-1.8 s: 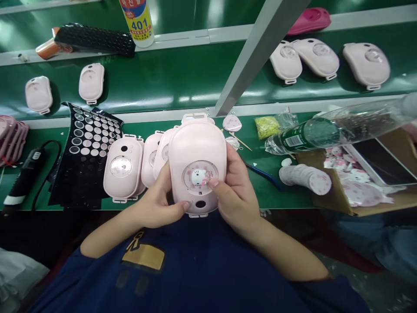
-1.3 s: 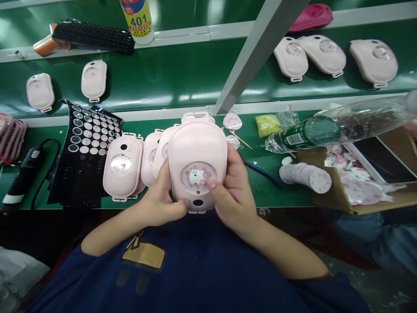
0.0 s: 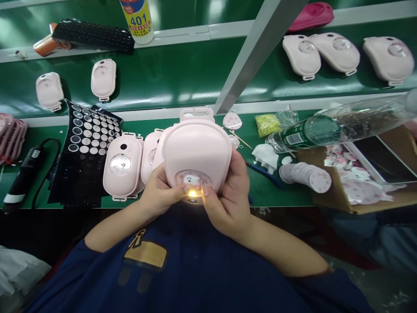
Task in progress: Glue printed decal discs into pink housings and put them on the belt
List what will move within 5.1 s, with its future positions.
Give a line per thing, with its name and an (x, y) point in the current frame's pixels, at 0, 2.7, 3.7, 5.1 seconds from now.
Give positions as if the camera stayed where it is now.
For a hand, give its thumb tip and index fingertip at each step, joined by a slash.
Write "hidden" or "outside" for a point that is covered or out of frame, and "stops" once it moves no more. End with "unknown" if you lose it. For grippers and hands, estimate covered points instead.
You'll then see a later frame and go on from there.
pink plastic housing: (196, 156) (186, 68) stops
pink plastic housing: (103, 78) outside (178, 171) (181, 177)
round printed decal disc: hidden (227, 156) (222, 161) (189, 174)
left hand: (193, 186)/(187, 170) outside (175, 174)/(174, 149) (183, 183)/(179, 153)
right hand: (204, 187)/(228, 144) (228, 168)/(221, 161) (225, 169)/(220, 169) (192, 201)/(186, 184)

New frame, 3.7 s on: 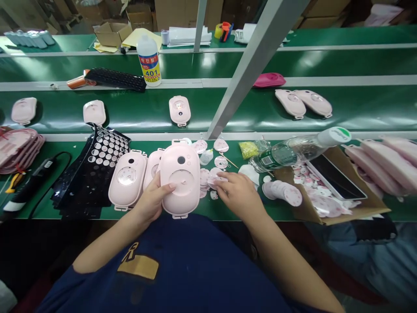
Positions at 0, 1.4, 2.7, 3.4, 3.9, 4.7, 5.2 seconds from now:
pink plastic housing: (180, 178) (183, 182) (184, 182) (192, 186) (193, 187) (193, 187) (163, 164)
round printed decal disc: (215, 177) (188, 183) (186, 189) (190, 197) (192, 199) (191, 198) (168, 177)
left hand: (177, 182)/(175, 163) (183, 189)/(180, 167) (185, 191)/(179, 170) (189, 197)/(181, 177) (188, 200)/(182, 177) (188, 197)/(182, 177) (171, 178)/(154, 156)
right hand: (218, 184)/(213, 184) (190, 206)/(185, 190) (199, 210)/(187, 198) (195, 199)/(216, 161) (199, 200)/(217, 164) (199, 199)/(216, 165) (187, 205)/(191, 174)

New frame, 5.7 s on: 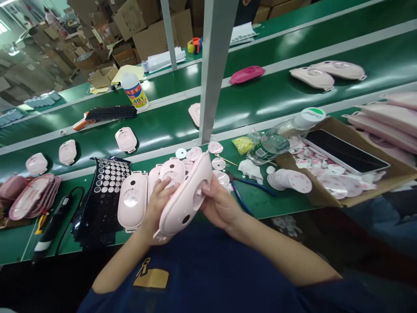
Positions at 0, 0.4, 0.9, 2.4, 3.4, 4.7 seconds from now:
pink plastic housing: (185, 197) (196, 188) (189, 189) (178, 186) (178, 187) hidden
small clear glue bottle: hidden hidden hidden (199, 204) (194, 206) (205, 157)
round printed decal disc: (200, 195) (195, 203) (189, 200) (180, 204) hidden hidden
left hand: (177, 217)/(172, 200) (188, 203)/(187, 182) (182, 201)/(179, 183) (171, 210)/(167, 185) (171, 214)/(165, 185) unknown
right hand: (198, 185)/(193, 166) (195, 197)/(207, 155) (193, 202)/(198, 166) (218, 206)/(195, 192) (221, 208)/(194, 193) (200, 163)/(202, 156)

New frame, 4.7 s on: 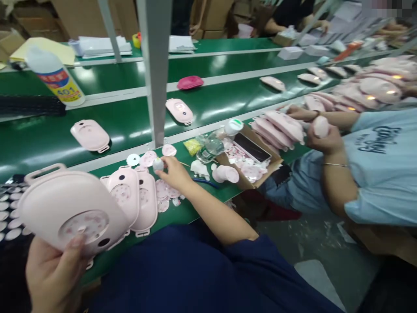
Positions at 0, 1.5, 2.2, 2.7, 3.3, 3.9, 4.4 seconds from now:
pink plastic housing: hidden (127, 209) (145, 215) (144, 218) (146, 213) (146, 209) (146, 206)
round printed decal disc: hidden (129, 216) (149, 218) (147, 221) (149, 225) stops
small white cat charm: hidden (209, 186) (144, 224) (145, 220) (147, 225) stops
right hand: (155, 171)/(156, 162) (210, 185)/(211, 182) (153, 227)/(146, 224) (162, 222)/(151, 203) (155, 225)/(160, 180) stops

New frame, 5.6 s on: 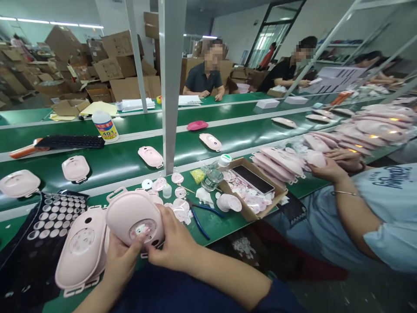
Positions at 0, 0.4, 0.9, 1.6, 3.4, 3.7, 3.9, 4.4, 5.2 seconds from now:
pink plastic housing: (134, 219) (133, 224) (144, 233) (155, 218) (148, 162) stops
pink plastic housing: (76, 168) (76, 168) (76, 168) (76, 168) (99, 142) (98, 143) (140, 205) (152, 222) (146, 227)
round printed decal disc: (143, 231) (141, 234) (151, 246) (160, 230) (147, 159) stops
round printed decal disc: hidden hidden hidden hidden (184, 208) (181, 208) (181, 210) (156, 230) (158, 231)
small white cat charm: (141, 230) (138, 231) (146, 240) (156, 228) hidden hidden hidden hidden hidden
left hand: (143, 228)/(129, 212) (150, 234)/(137, 218) (150, 241)/(138, 224) (160, 231)/(146, 217) (110, 140)/(103, 140) (104, 147)/(106, 138) (137, 209)/(137, 197) (150, 223)/(156, 208) (152, 231)/(154, 213)
right hand: (149, 249)/(151, 205) (146, 257)/(150, 207) (155, 260)/(158, 213) (161, 247)/(164, 207) (189, 221)/(185, 216) (185, 220)/(179, 218) (187, 219)/(181, 221) (173, 236)/(159, 236) (162, 230)/(161, 229)

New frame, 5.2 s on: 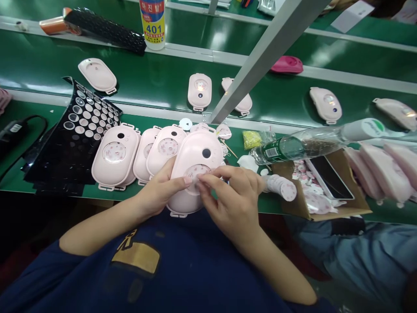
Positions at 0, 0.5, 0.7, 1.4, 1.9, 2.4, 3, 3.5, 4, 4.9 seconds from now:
pink plastic housing: (194, 172) (205, 170) (205, 167) (214, 164) (233, 180) (269, 212) (221, 163) (144, 150) (153, 148) (163, 150)
small clear glue bottle: (210, 139) (210, 139) (210, 139) (210, 139) (210, 139) (210, 139) (210, 139) (210, 139) (213, 152) (227, 207)
round printed decal disc: (197, 179) (200, 183) (201, 183) (202, 182) hidden hidden (202, 176) (135, 156) (161, 175) hidden

